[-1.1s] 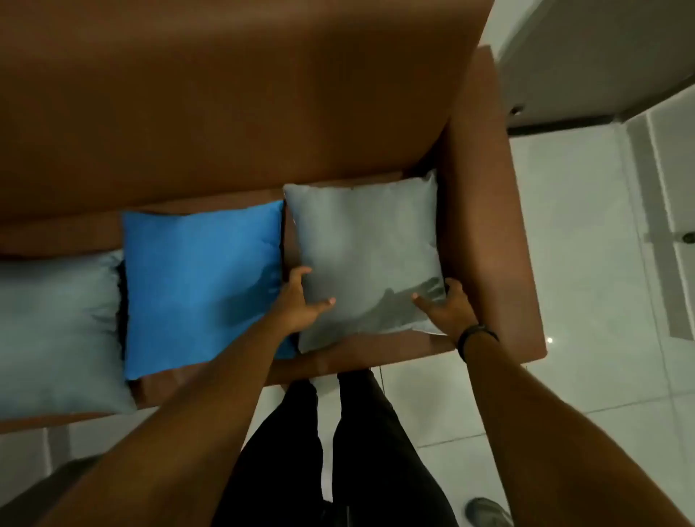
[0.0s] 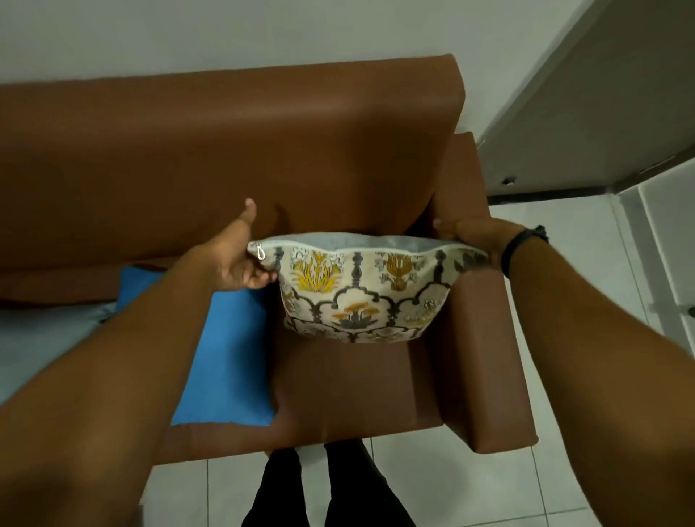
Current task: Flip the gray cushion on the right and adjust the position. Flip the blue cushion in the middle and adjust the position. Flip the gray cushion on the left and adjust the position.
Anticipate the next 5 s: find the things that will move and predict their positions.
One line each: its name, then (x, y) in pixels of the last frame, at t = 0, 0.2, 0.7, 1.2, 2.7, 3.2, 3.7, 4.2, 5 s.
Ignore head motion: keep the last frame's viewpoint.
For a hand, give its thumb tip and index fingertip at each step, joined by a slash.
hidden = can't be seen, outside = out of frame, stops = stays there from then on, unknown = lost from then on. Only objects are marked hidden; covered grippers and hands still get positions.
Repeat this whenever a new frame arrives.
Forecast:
cream floral cushion with gray back: (356, 285) (357, 255) (357, 248) (361, 230) (261, 249) stops
blue cushion with fan pattern: (212, 346) (212, 346) (212, 346) (212, 346) (97, 384) (124, 262) (152, 256) (144, 253) (144, 253)
cream floral cushion with gray back: (38, 342) (38, 342) (38, 342) (38, 342) (38, 342) (38, 342) (38, 342) (61, 376) outside
left hand: (252, 201)/(283, 261) (273, 186)/(298, 224) (296, 221)/(293, 228) (330, 232)/(304, 213) (43, 362)/(65, 348) (32, 224)/(79, 240) (116, 300)/(81, 253) outside outside
right hand: (434, 218)/(431, 219) (423, 178)/(423, 195) (425, 207)/(432, 198) (410, 202)/(448, 175) (189, 355)/(211, 357) (186, 185)/(212, 198) (214, 291)/(223, 249) (82, 398)/(110, 368) outside

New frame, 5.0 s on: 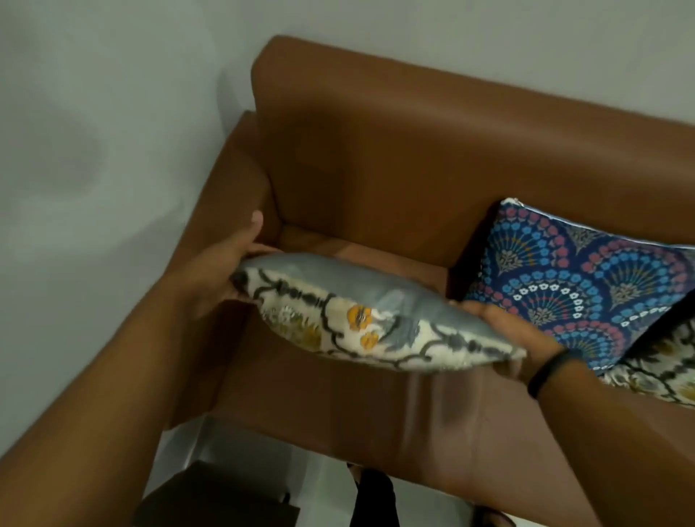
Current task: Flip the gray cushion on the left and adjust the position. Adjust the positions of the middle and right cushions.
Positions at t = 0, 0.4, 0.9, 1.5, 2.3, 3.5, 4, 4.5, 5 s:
cream floral cushion with gray back: (658, 369) (658, 369) (658, 369) (658, 369) (658, 369) (658, 369) (658, 369) outside outside
blue cushion with fan pattern: (576, 285) (576, 285) (576, 285) (576, 285) (576, 285) (551, 271) (545, 272) stops
cream floral cushion with gray back: (369, 315) (375, 248) (378, 243) (365, 236) (304, 230) (355, 244) (355, 244) hidden hidden
left hand: (267, 218)/(287, 256) (326, 173)/(309, 183) (339, 295)/(303, 224) (343, 284)/(276, 245) (325, 290)/(268, 297) (525, 325)/(468, 282) outside/(685, 343) outside outside
right hand: (455, 311)/(444, 318) (483, 198)/(463, 222) (410, 291)/(450, 233) (386, 274)/(430, 220) (352, 243)/(383, 179) (601, 272)/(669, 228) outside outside outside

